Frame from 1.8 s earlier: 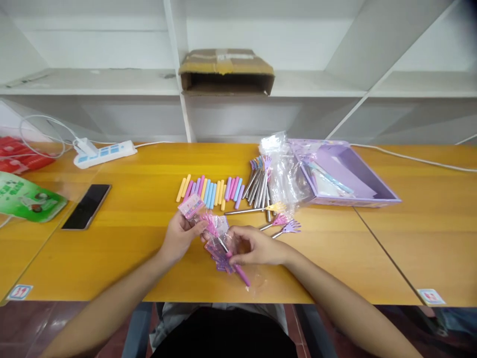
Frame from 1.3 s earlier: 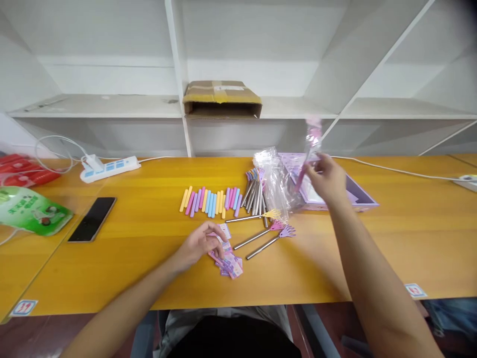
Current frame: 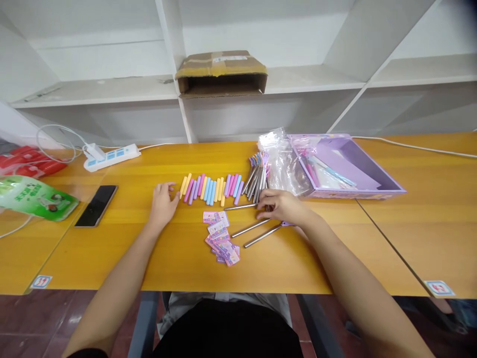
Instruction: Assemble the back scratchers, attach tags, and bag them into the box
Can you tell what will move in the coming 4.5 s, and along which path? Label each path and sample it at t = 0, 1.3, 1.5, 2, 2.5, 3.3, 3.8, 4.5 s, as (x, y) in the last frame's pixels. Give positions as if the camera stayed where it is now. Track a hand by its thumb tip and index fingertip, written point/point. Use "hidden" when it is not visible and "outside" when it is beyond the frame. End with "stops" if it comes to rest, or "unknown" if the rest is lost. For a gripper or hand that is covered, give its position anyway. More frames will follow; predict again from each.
yellow handle grip: (183, 187) (209, 203) (209, 204) (211, 209) (212, 212) (214, 215) (219, 218) (211, 211)
yellow-claw telescopic back scratcher: (252, 206) (247, 203) (247, 204) (245, 207) (245, 206) (243, 210) (239, 214) (235, 204)
left hand: (177, 193)/(176, 186) (199, 206)/(204, 205) (199, 206)/(204, 205) (204, 211)/(206, 210) (204, 213)/(209, 211) (207, 219)/(213, 214) (213, 220)/(218, 216) (205, 212)/(210, 209)
right hand: (255, 216)/(258, 214) (257, 209)/(255, 207) (257, 209)/(255, 207) (257, 210)/(256, 210) (258, 208)/(256, 210) (252, 218)/(253, 214) (240, 216)/(240, 214) (251, 205)/(250, 209)

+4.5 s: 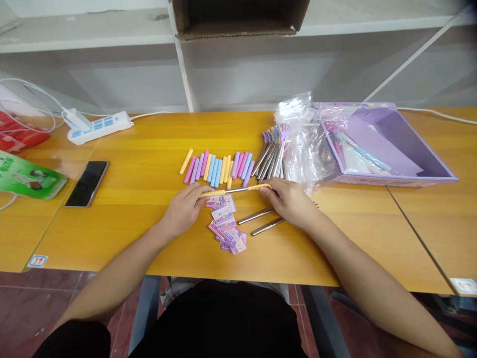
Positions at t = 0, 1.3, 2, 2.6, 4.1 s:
yellow handle grip: (213, 194) (212, 194) (202, 221) (154, 230) (217, 251)
yellow-claw telescopic back scratcher: (245, 189) (242, 192) (240, 221) (280, 231) (248, 251)
left hand: (207, 196)/(212, 191) (208, 200)/(212, 196) (187, 225)/(214, 214) (142, 232)/(173, 224) (209, 250)/(216, 245)
right hand: (261, 188)/(259, 193) (258, 194)/(257, 191) (267, 220)/(258, 217) (398, 230)/(375, 220) (274, 245)/(280, 253)

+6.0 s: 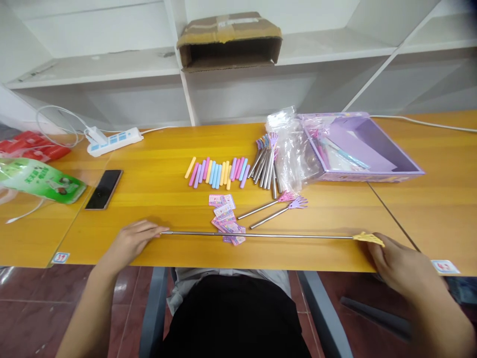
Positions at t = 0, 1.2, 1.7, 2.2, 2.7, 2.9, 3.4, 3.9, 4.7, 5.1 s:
yellow handle grip: (151, 233) (215, 243) (217, 241) (195, 237) (154, 234) (155, 233) (165, 245) (218, 254) (199, 194) (200, 190)
yellow-claw telescopic back scratcher: (265, 236) (241, 244) (245, 241) (247, 236) (271, 231) (266, 229) (256, 237) (243, 253) (215, 178) (214, 173)
left hand: (156, 232)/(168, 227) (223, 246)/(222, 245) (225, 244)/(230, 238) (197, 240)/(209, 235) (159, 235)/(169, 231) (162, 236)/(170, 231) (171, 244)/(181, 240) (219, 256)/(226, 249) (202, 194)/(205, 186) (201, 189)/(202, 184)
right hand: (367, 241)/(363, 240) (260, 243)/(263, 249) (264, 242)/(262, 241) (291, 237)/(284, 234) (369, 234)/(368, 231) (360, 226)/(356, 227) (338, 228)/(334, 228) (273, 251)/(268, 254) (286, 167)/(303, 159) (284, 171)/(305, 159)

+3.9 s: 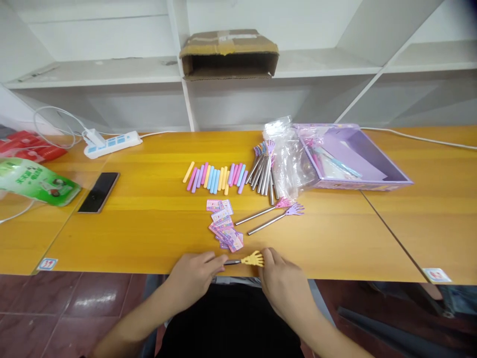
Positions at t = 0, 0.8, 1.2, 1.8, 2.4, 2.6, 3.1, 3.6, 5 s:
yellow handle grip: (215, 263) (197, 200) (198, 196) (202, 196) (216, 200) (215, 201) (230, 202) (252, 220) (226, 199)
yellow-claw telescopic back scratcher: (241, 262) (214, 184) (212, 179) (216, 181) (229, 185) (228, 183) (251, 182) (231, 204) (193, 186)
clear plastic bag: hidden hidden (286, 164) (288, 165) (211, 183) (189, 186) (191, 180) (150, 171) (169, 177)
left hand: (216, 265)/(223, 258) (200, 199)/(203, 192) (200, 195)/(200, 190) (203, 198)/(204, 191) (228, 216)/(225, 211) (228, 215)/(223, 220) (227, 213)/(222, 216) (190, 182)/(189, 187) (201, 190)/(201, 191)
right hand: (271, 259)/(266, 263) (283, 175)/(299, 167) (281, 178)/(301, 168) (305, 170)/(300, 173) (233, 205)/(230, 206) (234, 205)/(227, 211) (240, 194)/(237, 197) (244, 211)/(242, 222) (241, 206)/(242, 203)

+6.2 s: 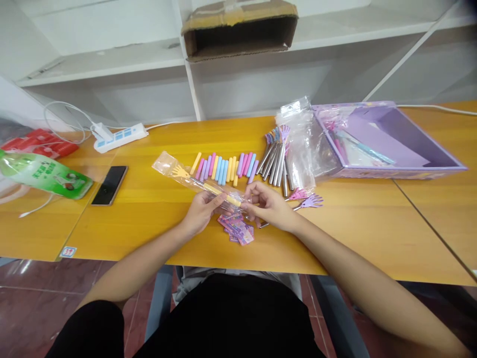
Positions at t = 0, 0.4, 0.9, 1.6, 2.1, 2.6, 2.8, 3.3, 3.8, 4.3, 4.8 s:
yellow handle grip: (231, 200) (224, 200) (227, 201) (231, 204) (236, 233) (241, 306) (239, 307) (235, 285) stops
yellow-claw telescopic back scratcher: (196, 181) (201, 178) (203, 179) (208, 173) (226, 195) (242, 265) (241, 267) (234, 251) stops
clear plastic bag: (198, 182) (204, 181) (203, 179) (209, 176) (227, 199) (240, 278) (239, 278) (234, 258) stops
pink paper tag: (230, 206) (230, 206) (230, 206) (230, 206) (230, 206) (230, 206) (230, 208) (236, 201) (237, 198) (252, 182) (244, 204)
left hand: (226, 193)/(226, 197) (225, 192)/(226, 196) (243, 218)/(238, 211) (239, 214)/(239, 210) (219, 193)/(223, 187) (251, 249)/(252, 237) (250, 242)/(254, 240) (234, 221)/(233, 222) (231, 204)/(228, 206) (224, 195)/(221, 212) (234, 207)/(235, 209)
right hand: (241, 208)/(246, 197) (247, 212)/(245, 210) (241, 209)/(241, 209) (239, 209)/(243, 208) (244, 247)/(246, 238) (242, 199)/(241, 199) (233, 210)/(229, 203) (237, 211)/(234, 202) (238, 211)/(237, 203) (255, 187)/(263, 189) (247, 203)/(249, 204)

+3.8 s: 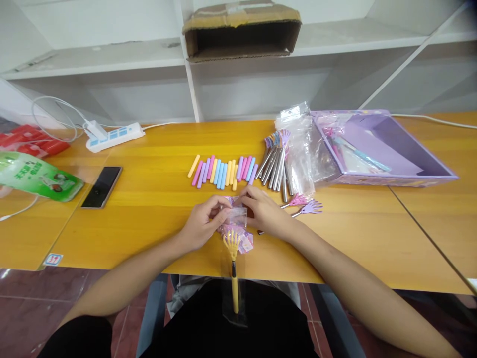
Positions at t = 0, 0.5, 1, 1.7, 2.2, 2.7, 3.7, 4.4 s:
yellow handle grip: (236, 294) (234, 295) (235, 295) (234, 297) (233, 296) (234, 296) (238, 302) (237, 311)
yellow-claw telescopic back scratcher: (233, 259) (230, 259) (233, 261) (234, 262) (233, 262) (234, 262) (237, 263) (236, 276)
clear plastic bag: (234, 266) (232, 266) (234, 267) (233, 269) (233, 268) (234, 267) (238, 269) (236, 279)
pink paper tag: (236, 203) (254, 188) (246, 212) (236, 208) (234, 212) (236, 218) (237, 217) (233, 228)
left hand: (231, 210)/(228, 212) (224, 201)/(221, 218) (234, 213)/(234, 215) (235, 218)/(235, 218) (234, 218)/(234, 199) (234, 223)/(237, 214) (236, 224)/(234, 225) (236, 242)/(232, 237)
right hand: (237, 216)/(236, 208) (256, 193)/(264, 195) (248, 210)/(250, 210) (246, 206)/(245, 204) (247, 205)/(240, 207) (249, 205)/(238, 206) (238, 219)/(233, 205) (227, 308)/(236, 294)

